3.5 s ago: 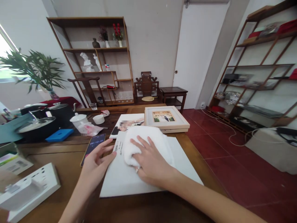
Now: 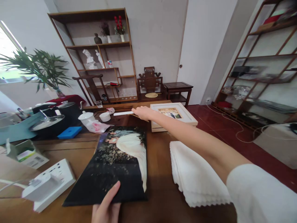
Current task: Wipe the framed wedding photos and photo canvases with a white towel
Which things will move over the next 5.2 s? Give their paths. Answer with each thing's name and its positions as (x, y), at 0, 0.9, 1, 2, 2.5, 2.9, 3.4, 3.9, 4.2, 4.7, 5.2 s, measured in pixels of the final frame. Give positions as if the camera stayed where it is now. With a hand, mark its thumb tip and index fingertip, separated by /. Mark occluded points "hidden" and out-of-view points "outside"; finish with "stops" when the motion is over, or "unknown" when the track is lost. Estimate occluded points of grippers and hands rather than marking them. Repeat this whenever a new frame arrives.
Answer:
white towel: (197, 177) (197, 177) (197, 177) (197, 177) (197, 177) (197, 177) (197, 177) (197, 177) (197, 177) (202, 172) (216, 160)
dark photo canvas of a bride: (114, 162) (127, 133) (128, 131) (132, 132) stops
white photo canvas of a couple: (130, 112) (128, 117) (128, 117) (133, 120) (134, 120) (135, 119) (137, 117) stops
framed wedding photo with golden backdrop: (173, 114) (173, 114) (173, 114) (173, 114) (173, 114) (173, 114) (171, 114) (171, 112) (171, 102) (166, 123) (160, 151)
left hand: (117, 184)/(113, 177) (132, 132)/(129, 130) (133, 129)/(130, 127) (138, 129)/(136, 130) (136, 127)/(138, 129) (136, 127)/(138, 131) (143, 123)/(142, 127) (155, 110)/(153, 110) (152, 108)/(151, 110) unknown
right hand: (139, 114)/(134, 113) (137, 119)/(134, 118) (137, 120)/(134, 118) (138, 130)/(133, 124) (139, 131)/(138, 125) (138, 130)/(137, 126) (184, 109)/(186, 106) unknown

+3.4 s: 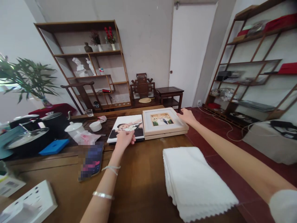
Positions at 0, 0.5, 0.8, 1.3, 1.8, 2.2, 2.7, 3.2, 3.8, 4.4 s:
white towel: (194, 180) (194, 180) (194, 180) (197, 180) (208, 166) (248, 176) (205, 164) (209, 158) (208, 148) (183, 157)
framed wedding photo with golden backdrop: (163, 121) (163, 119) (161, 110) (157, 132) (152, 161) (147, 193) (154, 183) (154, 182) (157, 180) (158, 177)
left hand: (135, 132)/(134, 137) (147, 117)/(145, 118) (143, 117)/(143, 118) unknown

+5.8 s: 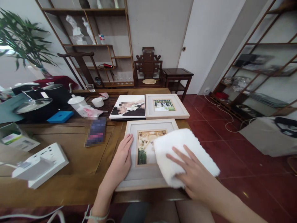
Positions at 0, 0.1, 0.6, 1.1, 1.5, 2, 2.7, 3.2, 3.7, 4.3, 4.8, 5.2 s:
white towel: (183, 156) (186, 163) (174, 127) (185, 163) (173, 124) (175, 159) (178, 170) (167, 121) (167, 163) (164, 152) (159, 146) (177, 157)
right hand: (183, 179)/(173, 178) (188, 186)/(177, 186) (172, 142)/(162, 138) (183, 186)/(173, 182) (171, 138)/(160, 132) (173, 184)/(161, 178) (170, 202)/(161, 195) (161, 132)/(152, 125) (163, 192)/(151, 181) (157, 175)/(149, 171) (157, 169)/(146, 163) (178, 183)/(168, 183)

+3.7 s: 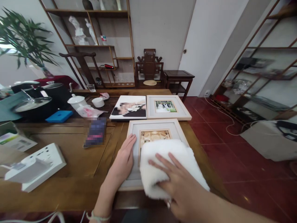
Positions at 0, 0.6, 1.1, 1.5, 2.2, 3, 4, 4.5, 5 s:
white towel: (169, 166) (166, 155) (161, 148) (180, 160) (157, 126) (176, 123) (172, 134) (172, 134) (171, 168)
right hand: (166, 198)/(153, 186) (158, 179)/(151, 174) (159, 172)/(147, 166) (181, 188)/(170, 188) (158, 139)/(146, 133) (174, 139)/(164, 134) (166, 152)/(158, 147) (165, 149)/(156, 143) (161, 201)/(152, 190)

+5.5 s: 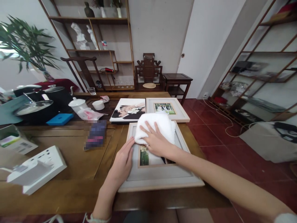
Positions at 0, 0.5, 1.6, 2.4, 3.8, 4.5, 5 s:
white towel: (155, 128) (168, 159) (175, 122) (184, 126) (173, 126) (178, 136) (183, 164)
left hand: (133, 149)/(137, 138) (135, 150)/(140, 143) (139, 152)/(143, 143) (137, 151)/(142, 143) (138, 151)/(143, 142) (138, 150)/(143, 144) (140, 150)/(142, 140)
right hand: (148, 145)/(142, 140) (168, 182)/(154, 175) (175, 126)/(169, 119) (188, 137)/(172, 136) (169, 141)/(162, 135) (172, 151)/(162, 144) (180, 190)/(164, 182)

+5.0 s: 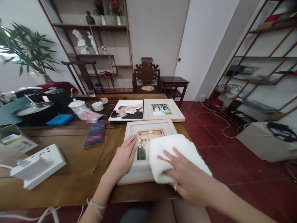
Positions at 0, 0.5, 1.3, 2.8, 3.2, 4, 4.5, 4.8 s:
white towel: (176, 157) (170, 127) (172, 147) (177, 130) (182, 146) (169, 134) (164, 147) (159, 125)
right hand: (173, 181)/(159, 175) (165, 139)/(156, 134) (166, 165)/(157, 160) (166, 138)/(164, 134) (167, 161)/(164, 158) (165, 148)/(154, 143) (155, 163)/(146, 155) (152, 138)/(144, 132)

